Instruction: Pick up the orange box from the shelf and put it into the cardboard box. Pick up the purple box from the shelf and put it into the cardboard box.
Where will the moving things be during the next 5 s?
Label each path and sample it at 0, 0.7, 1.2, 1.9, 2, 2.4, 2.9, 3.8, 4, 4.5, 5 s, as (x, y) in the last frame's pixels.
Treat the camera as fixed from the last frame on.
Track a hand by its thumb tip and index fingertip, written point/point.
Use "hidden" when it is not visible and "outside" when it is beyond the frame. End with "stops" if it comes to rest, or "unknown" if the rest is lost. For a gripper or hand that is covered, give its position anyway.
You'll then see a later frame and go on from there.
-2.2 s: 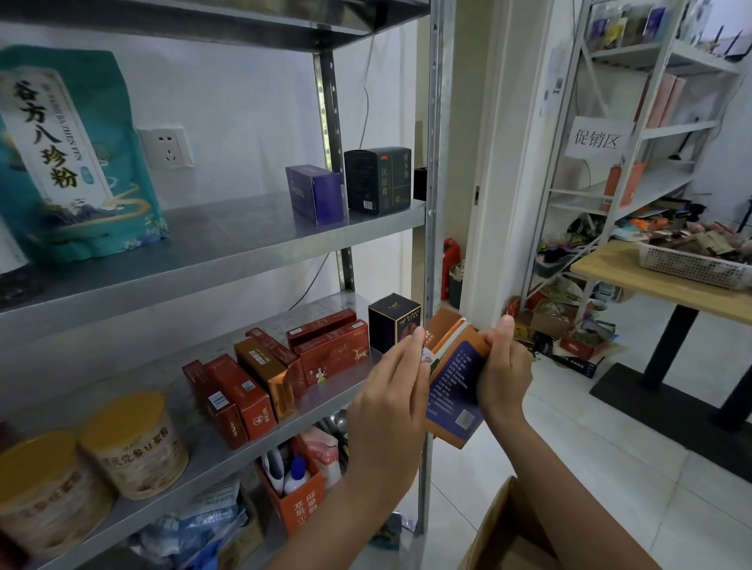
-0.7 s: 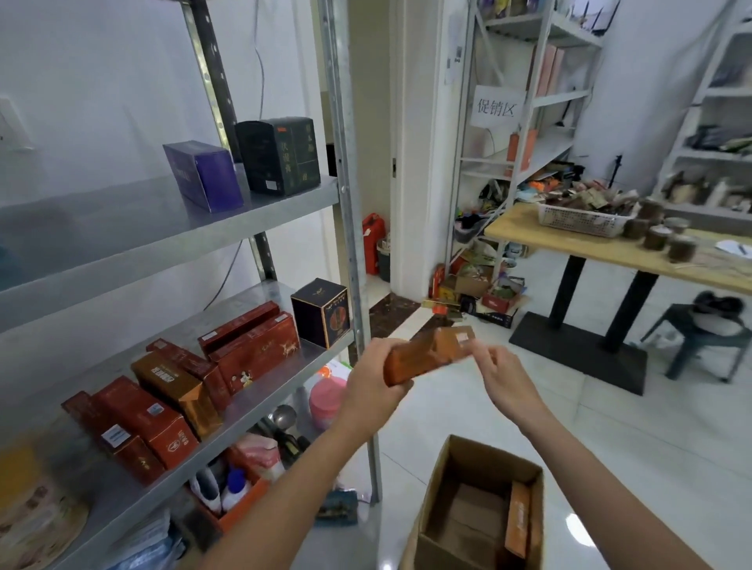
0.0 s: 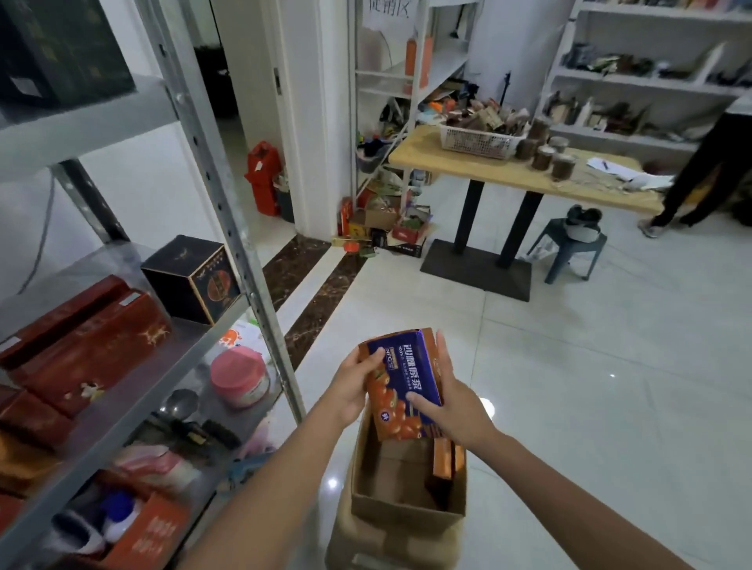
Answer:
orange and blue box: (403, 383) (421, 432) (427, 430) (421, 430) (421, 439) (424, 458) hidden hidden hidden hidden hidden
left hand: (386, 354)/(387, 350) (382, 406)/(362, 377) (378, 435)/(362, 399) (381, 428)/(363, 393) (375, 424)/(360, 404) (272, 417)/(244, 371) outside outside outside outside unknown
right hand: (401, 391)/(429, 338) (416, 433)/(437, 398) (412, 448)/(435, 417) (407, 424)/(427, 406) (405, 423)/(419, 425) (347, 428)/(361, 387) outside outside outside outside outside

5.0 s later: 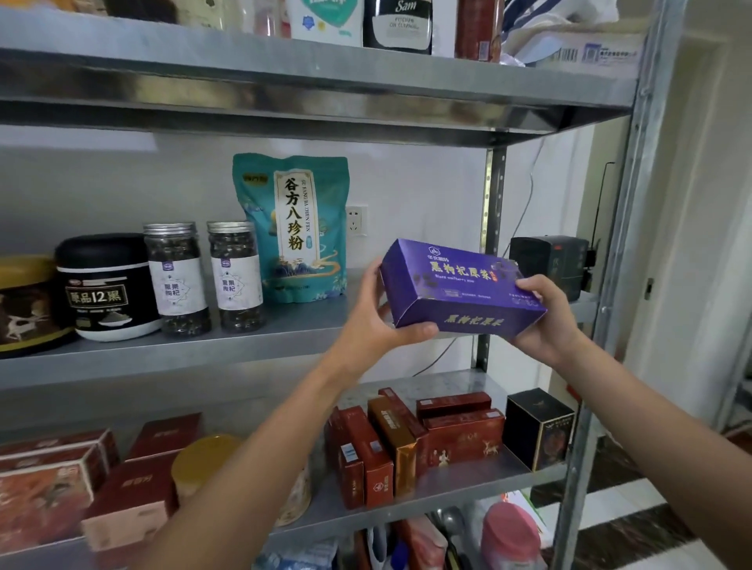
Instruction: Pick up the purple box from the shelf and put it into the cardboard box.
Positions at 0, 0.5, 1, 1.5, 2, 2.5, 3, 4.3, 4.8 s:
purple box: (461, 289) (467, 313) (479, 318) (507, 327) (508, 329) (523, 336) (550, 330) (639, 404) (630, 403)
left hand: (444, 333)/(400, 265) (440, 350)/(406, 248) (434, 357)/(420, 282) (501, 368)/(502, 265) (506, 362)/(493, 285) (513, 369)/(506, 283) (555, 378)/(542, 264) (680, 440)/(637, 343) (659, 446)/(621, 349)
right hand: (509, 281)/(482, 280) (512, 298)/(498, 292) (534, 397)/(550, 274) (493, 374)/(532, 280) (486, 376)/(532, 268) (501, 374)/(542, 278) (536, 360)/(580, 276) (700, 404)/(698, 347) (649, 402)/(686, 348)

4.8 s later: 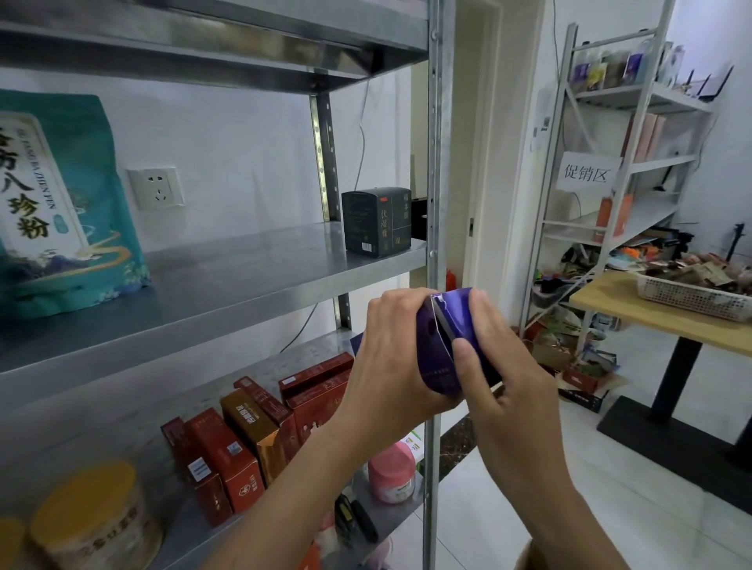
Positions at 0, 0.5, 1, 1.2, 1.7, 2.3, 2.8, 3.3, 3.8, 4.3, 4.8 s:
purple box: (449, 341) (447, 337) (460, 344) (470, 345) (447, 339) (462, 326) (473, 328) (494, 332) (476, 346) (509, 400) (564, 522)
left hand: (470, 375)/(433, 295) (471, 361)/(438, 289) (481, 373)/(450, 288) (485, 381)/(459, 296) (483, 339)/(451, 266) (414, 288)/(414, 259) (387, 290)/(394, 289) (509, 357)/(475, 312) (469, 356)/(442, 319) (446, 344)/(443, 356) (513, 426)/(524, 453)
right hand: (454, 344)/(477, 286) (446, 356)/(457, 287) (442, 367)/(457, 294) (466, 368)/(484, 313) (474, 398)/(511, 307) (479, 390)/(525, 322) (551, 383)/(496, 333) (504, 363)/(535, 315) (505, 368)/(534, 318) (561, 428)/(521, 369) (570, 529)/(570, 482)

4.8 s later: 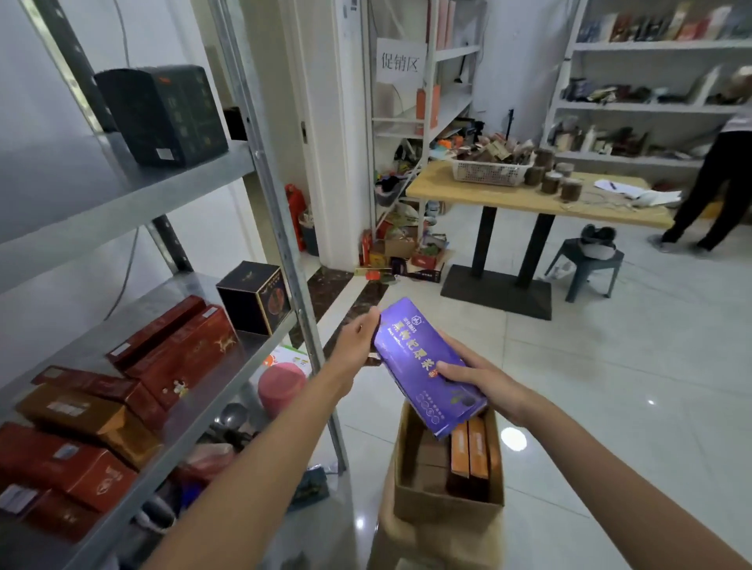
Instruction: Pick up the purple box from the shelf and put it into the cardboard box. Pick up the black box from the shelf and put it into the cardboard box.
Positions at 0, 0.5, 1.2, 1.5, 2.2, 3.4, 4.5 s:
purple box: (428, 365) (458, 415) (433, 415) (435, 417) (430, 429) stops
left hand: (378, 308)/(391, 326) (402, 405)/(383, 380) (412, 420)/(400, 393) (411, 419)/(400, 393) (400, 390)/(385, 364) outside outside
right hand: (432, 368)/(428, 334) (460, 430)/(487, 408) (427, 440)/(445, 416) (430, 444)/(446, 415) (425, 428)/(431, 408) (122, 152)/(110, 85) (122, 155)/(207, 97)

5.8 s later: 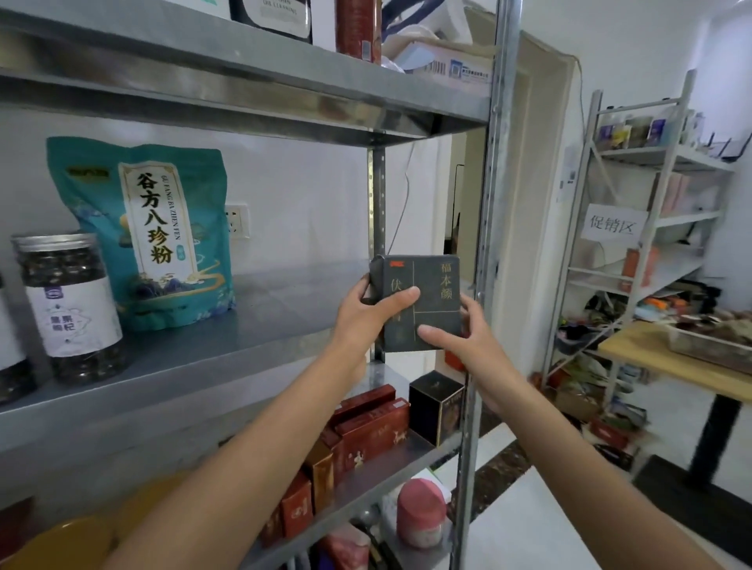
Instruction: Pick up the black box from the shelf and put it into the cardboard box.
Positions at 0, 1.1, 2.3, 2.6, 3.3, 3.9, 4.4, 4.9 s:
black box with gold lettering and yellow label: (417, 302) (476, 357) (518, 361) (541, 375) (562, 391) (584, 411) (648, 497) outside
left hand: (416, 292)/(398, 276) (475, 353)/(445, 326) (519, 356)/(481, 327) (522, 368)/(501, 335) (546, 374)/(530, 352) (587, 421)/(529, 371) (636, 541)/(628, 449) outside/(588, 521)
right hand: (411, 329)/(441, 290) (498, 386)/(503, 345) (565, 394)/(566, 343) (562, 405)/(530, 368) (588, 428)/(580, 361) (549, 458)/(606, 402) (652, 538)/(633, 441) outside

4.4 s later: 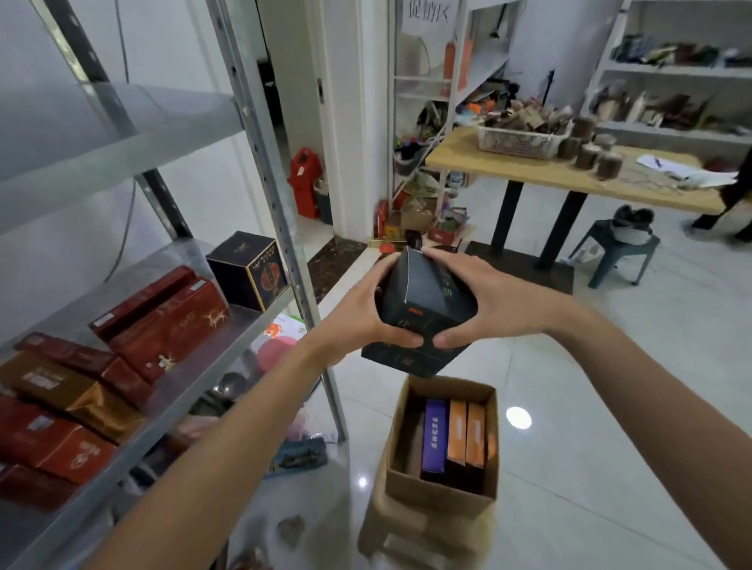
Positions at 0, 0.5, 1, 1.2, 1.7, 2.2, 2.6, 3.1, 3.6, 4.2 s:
purple box: (435, 436) (435, 436) (435, 436) (434, 418) (430, 428) (418, 427) stops
black box with gold lettering and yellow label: (418, 309) (465, 374) (460, 439) (461, 445) (458, 451) (449, 450) (459, 410) (460, 398) (461, 391) (485, 540)
left hand: (420, 344)/(415, 260) (422, 369)/(404, 325) (415, 437)/(422, 405) (410, 456)/(435, 430) (415, 475)/(434, 443) (406, 470)/(415, 444) (406, 413)/(409, 382) (412, 422)/(403, 386) (392, 423)/(364, 403) outside
right hand: (432, 336)/(419, 250) (458, 404)/(475, 346) (458, 487)/(462, 421) (461, 492)/(463, 431) (455, 494)/(453, 433) (444, 490)/(446, 434) (459, 446)/(467, 393) (464, 428)/(468, 375) (445, 408)/(459, 369) outside

